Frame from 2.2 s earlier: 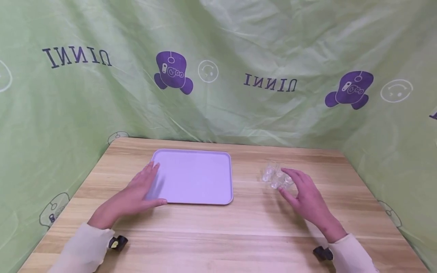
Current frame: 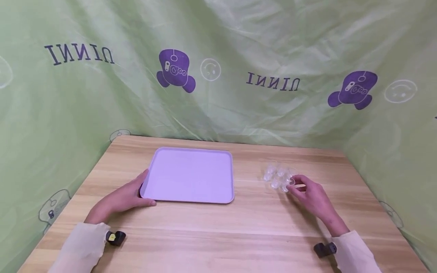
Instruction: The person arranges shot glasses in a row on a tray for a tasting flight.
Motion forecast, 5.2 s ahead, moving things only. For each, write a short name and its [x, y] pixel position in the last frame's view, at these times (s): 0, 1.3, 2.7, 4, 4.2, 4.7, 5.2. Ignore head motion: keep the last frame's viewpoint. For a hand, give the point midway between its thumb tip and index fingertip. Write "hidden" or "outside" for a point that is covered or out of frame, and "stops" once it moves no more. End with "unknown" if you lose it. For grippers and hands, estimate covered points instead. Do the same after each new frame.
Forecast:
clear shot glass: [288, 184] [269, 174] [203, 169] [163, 166] stops
right hand: [290, 184] [269, 175] [203, 169] [159, 164] [156, 164] [158, 167] [159, 167]

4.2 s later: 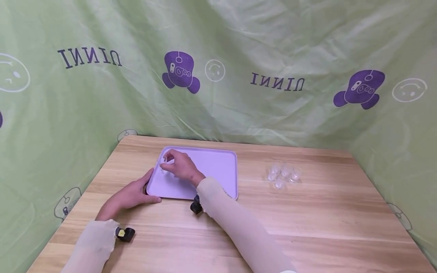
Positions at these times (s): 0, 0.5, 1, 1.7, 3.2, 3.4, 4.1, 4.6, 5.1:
right hand: [162, 164] [163, 166] [165, 166] [175, 166] [262, 165] [276, 165] [283, 176] [283, 179] [283, 181]

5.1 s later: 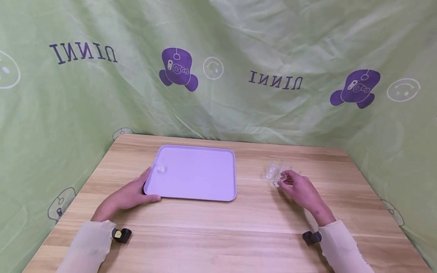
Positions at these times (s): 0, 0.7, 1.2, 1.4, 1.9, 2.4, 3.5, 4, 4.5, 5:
clear shot glass: [280, 180] [280, 180] [274, 177] [268, 176] [250, 172] [229, 168] [194, 170] [185, 167] [176, 165] [173, 166]
right hand: [281, 179] [281, 180] [274, 178] [267, 177] [249, 173] [228, 170] [192, 170] [182, 167] [175, 165] [172, 165]

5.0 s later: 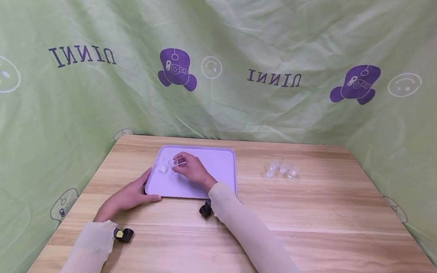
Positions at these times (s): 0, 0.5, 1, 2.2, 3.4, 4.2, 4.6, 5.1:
right hand: [172, 165] [169, 165] [170, 168] [175, 165] [257, 152] [293, 162] [293, 167] [294, 170]

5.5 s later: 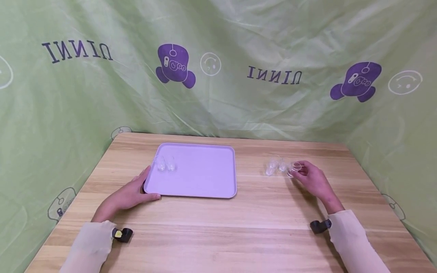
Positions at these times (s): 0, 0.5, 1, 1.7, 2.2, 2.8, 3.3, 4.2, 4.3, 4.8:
clear shot glass: [294, 169] [296, 168] [295, 160] [265, 157] [243, 159] [216, 162] [199, 164] [182, 162] stops
right hand: [294, 168] [297, 167] [294, 158] [263, 156] [241, 159] [214, 163] [197, 165] [179, 164] stops

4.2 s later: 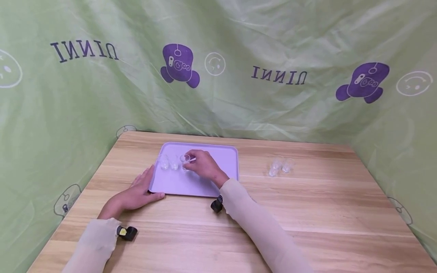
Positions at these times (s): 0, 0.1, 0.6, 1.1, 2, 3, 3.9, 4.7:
right hand: [183, 163] [182, 164] [181, 164] [182, 166] [202, 157] [270, 153] [290, 164] [289, 166]

